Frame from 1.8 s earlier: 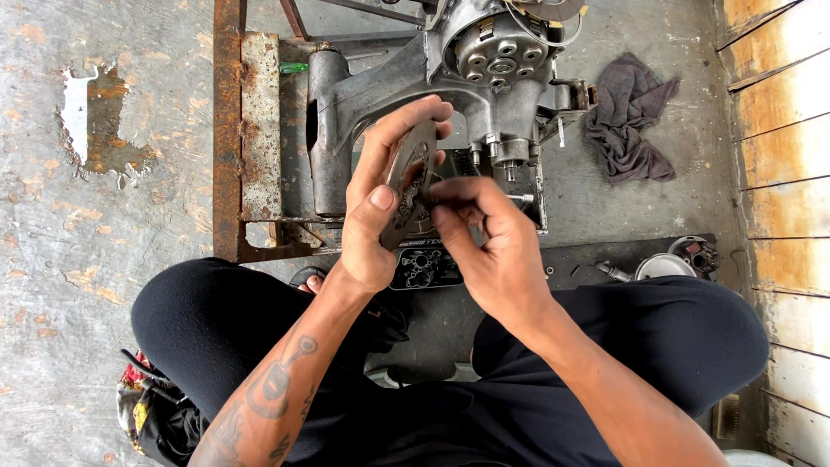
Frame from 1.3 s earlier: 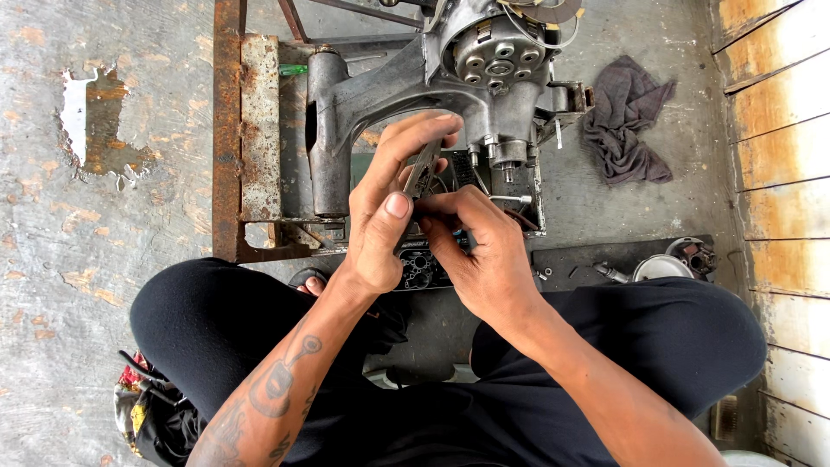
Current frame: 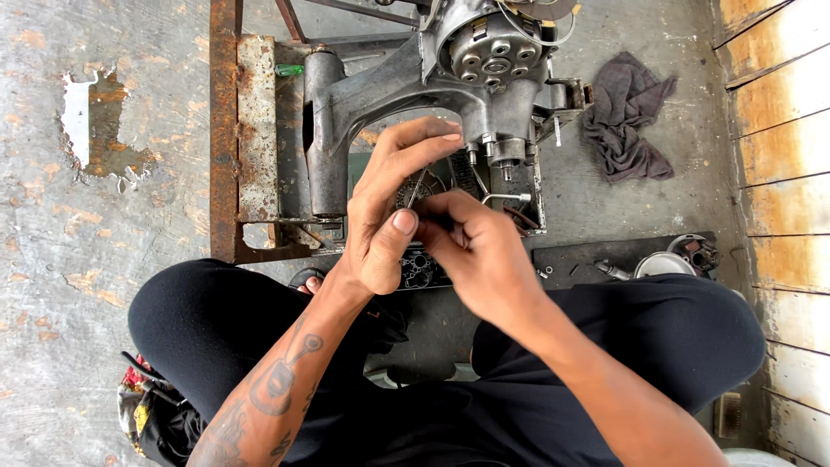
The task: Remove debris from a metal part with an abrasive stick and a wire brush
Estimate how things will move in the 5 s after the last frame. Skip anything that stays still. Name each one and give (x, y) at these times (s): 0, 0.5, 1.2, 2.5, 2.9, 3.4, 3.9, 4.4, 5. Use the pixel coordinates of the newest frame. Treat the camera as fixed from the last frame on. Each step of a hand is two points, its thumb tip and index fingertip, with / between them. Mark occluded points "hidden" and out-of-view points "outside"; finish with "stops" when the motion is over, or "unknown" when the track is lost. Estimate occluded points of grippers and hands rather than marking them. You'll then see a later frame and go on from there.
toothed steel clutch plate: (415, 191) (390, 175) (407, 167) (360, 163) (394, 178) (405, 168) (372, 168) (401, 171) (403, 178)
small dark abrasive stick: hidden (426, 203) (414, 204) (440, 201) (439, 195) (413, 205) (445, 193) (409, 210) (407, 214)
left hand: (404, 214)/(458, 145) (349, 195)/(395, 94) (375, 192)/(429, 115) (318, 174)/(366, 89) (351, 196)/(396, 87) (377, 195)/(424, 110) (336, 173)/(377, 86) (381, 186)/(425, 120) (377, 194)/(426, 126)
right hand: (422, 221)/(419, 214) (437, 208)/(412, 196) (429, 211)/(419, 197) (437, 214)/(425, 194) (450, 197)/(425, 192) (422, 216)/(416, 193) (444, 213)/(439, 186) (424, 219)/(412, 206) (421, 220)/(409, 205)

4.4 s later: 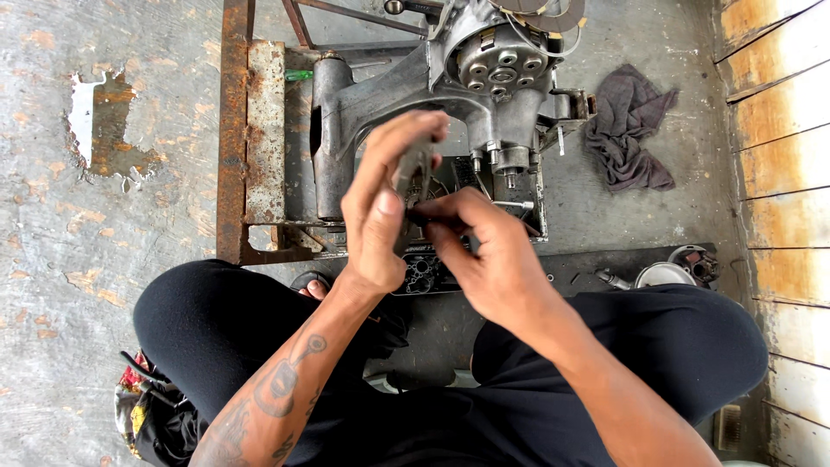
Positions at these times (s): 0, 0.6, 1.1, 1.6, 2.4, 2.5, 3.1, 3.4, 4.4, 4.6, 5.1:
toothed steel clutch plate: (412, 178) (414, 185) (412, 168) (452, 174) (460, 175) (458, 174) (451, 177) (449, 175) (457, 139) (432, 185) (407, 168)
small dark abrasive stick: (416, 217) (414, 221) (464, 188) (488, 185) (490, 177) (487, 177) (520, 148) (509, 161) (520, 156) (472, 174) (472, 171)
left hand: (393, 193)/(436, 129) (391, 200)/(438, 135) (381, 159)/(386, 94) (444, 190)/(415, 113) (437, 157)/(454, 160) (433, 157)/(451, 162) (409, 146)/(442, 166) (411, 143)/(439, 166) (419, 152)/(426, 123) (390, 136)/(428, 147) (361, 129)/(439, 108)
right hand: (431, 226)/(420, 213) (429, 227)/(417, 211) (471, 194)/(461, 203) (498, 188)/(476, 183) (510, 181)/(491, 181) (504, 181)/(486, 180) (534, 156)/(523, 149) (512, 166)/(513, 159) (514, 161)/(510, 159) (487, 178)/(485, 173) (475, 173)/(481, 169)

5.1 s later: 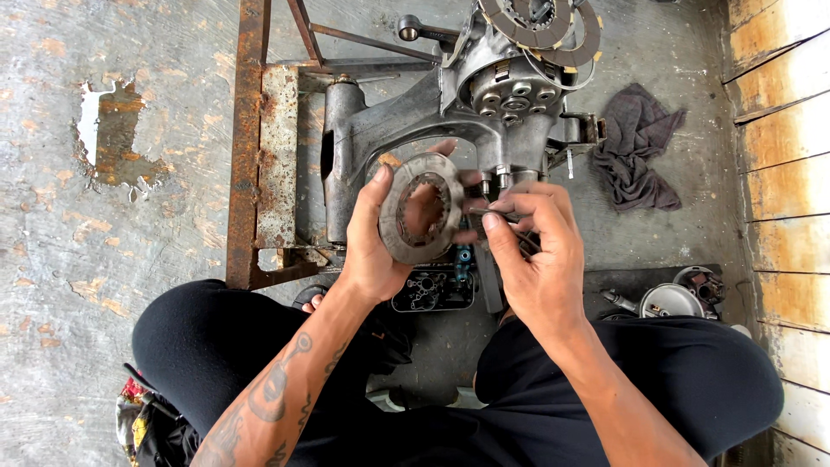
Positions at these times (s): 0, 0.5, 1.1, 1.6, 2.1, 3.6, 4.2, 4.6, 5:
toothed steel clutch plate: (421, 208) (442, 219) (419, 207) (437, 216) (434, 216) (422, 214) (413, 209) (435, 219) (419, 208)
small dark abrasive stick: (488, 213) (448, 232) (456, 231) (436, 235) (437, 234) (438, 240) (464, 220) (472, 220) (456, 227)
left hand: (379, 171)/(455, 147) (426, 219)/(469, 162) (392, 194)/(439, 140) (418, 215)/(459, 155) (417, 209)/(461, 150) (391, 207)/(437, 150) (376, 200)/(428, 137) (380, 199)/(435, 130) (373, 189)/(436, 141)
right hand: (490, 215)/(496, 210) (450, 239)/(457, 231) (469, 236)/(458, 220) (450, 236)/(440, 224) (456, 242)/(443, 223) (446, 255)/(441, 232) (478, 232)/(465, 215) (482, 229)/(470, 225) (472, 236)/(462, 230)

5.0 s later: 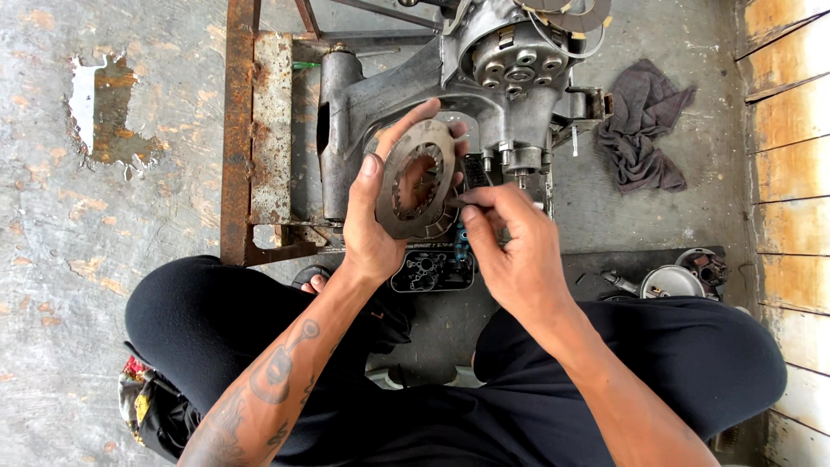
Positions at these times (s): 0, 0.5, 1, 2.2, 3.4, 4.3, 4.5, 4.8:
toothed steel clutch plate: (416, 180) (434, 194) (434, 190) (426, 181) (422, 189) (470, 211) (465, 201) (408, 171)
small dark abrasive stick: (455, 202) (436, 216) (435, 220) (415, 215) (408, 234) (514, 148) (517, 142) (493, 175)
left hand: (367, 158)/(435, 110) (408, 188)/(457, 133) (413, 189)/(461, 125) (383, 155)/(443, 119) (383, 164)/(420, 125) (462, 191)/(476, 217) (445, 197)/(465, 168) (386, 176)/(405, 95)
right hand: (471, 211)/(461, 206) (445, 225)/(440, 212) (443, 233)/(433, 212) (433, 223)/(431, 199) (416, 235)/(412, 229) (533, 159)/(515, 155) (530, 151)/(517, 145) (509, 187)/(495, 177)

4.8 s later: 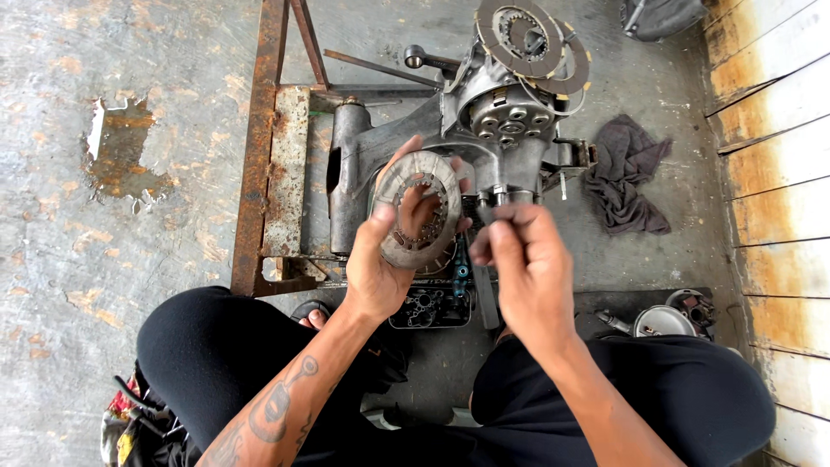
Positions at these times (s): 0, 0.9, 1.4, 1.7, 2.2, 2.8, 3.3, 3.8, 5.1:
toothed steel clutch plate: (416, 209) (428, 230) (394, 212) (426, 230) (415, 221) (424, 220) (439, 227) (413, 223) (412, 219)
small dark abrasive stick: (492, 214) (438, 247) (440, 258) (438, 250) (444, 258) (432, 269) (430, 258) (432, 261) (446, 257)
left hand: (398, 213)/(414, 143) (407, 222)/(454, 173) (359, 195)/(409, 145) (401, 215)/(446, 168) (393, 206)/(437, 158) (413, 218)/(451, 165) (423, 230)/(466, 181) (385, 215)/(425, 154) (392, 221)/(437, 155)
right hand: (506, 225)/(494, 216) (451, 261)/(448, 249) (445, 268)/(445, 261) (450, 262)/(452, 258) (453, 267)/(452, 263) (443, 274)/(432, 270) (441, 267)/(431, 253) (441, 275)/(421, 256) (450, 269)/(441, 259)

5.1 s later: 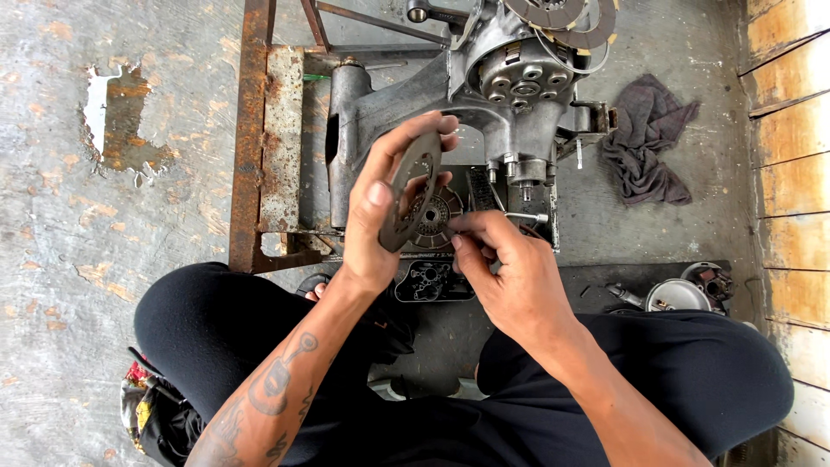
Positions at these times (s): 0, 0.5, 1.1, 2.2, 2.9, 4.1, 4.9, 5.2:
toothed steel clutch plate: (411, 192) (444, 205) (434, 205) (437, 206) (434, 208) (431, 197) (430, 212) (437, 212)
small dark abrasive stick: (450, 232) (439, 236) (449, 227) (437, 234) (433, 235) (454, 228) (440, 231) (434, 236)
left hand: (388, 194)/(440, 118) (425, 213)/(470, 155) (403, 206)/(461, 130) (421, 209)/(463, 144) (418, 206)/(463, 150) (384, 202)/(444, 123) (405, 216)/(456, 153) (416, 222)/(468, 165)
right hand: (455, 244)/(445, 234) (445, 242)/(435, 227) (456, 240)/(438, 210) (449, 245)/(437, 232) (448, 241)/(438, 228) (453, 245)/(438, 217) (450, 241)/(449, 226) (450, 242)/(442, 229)

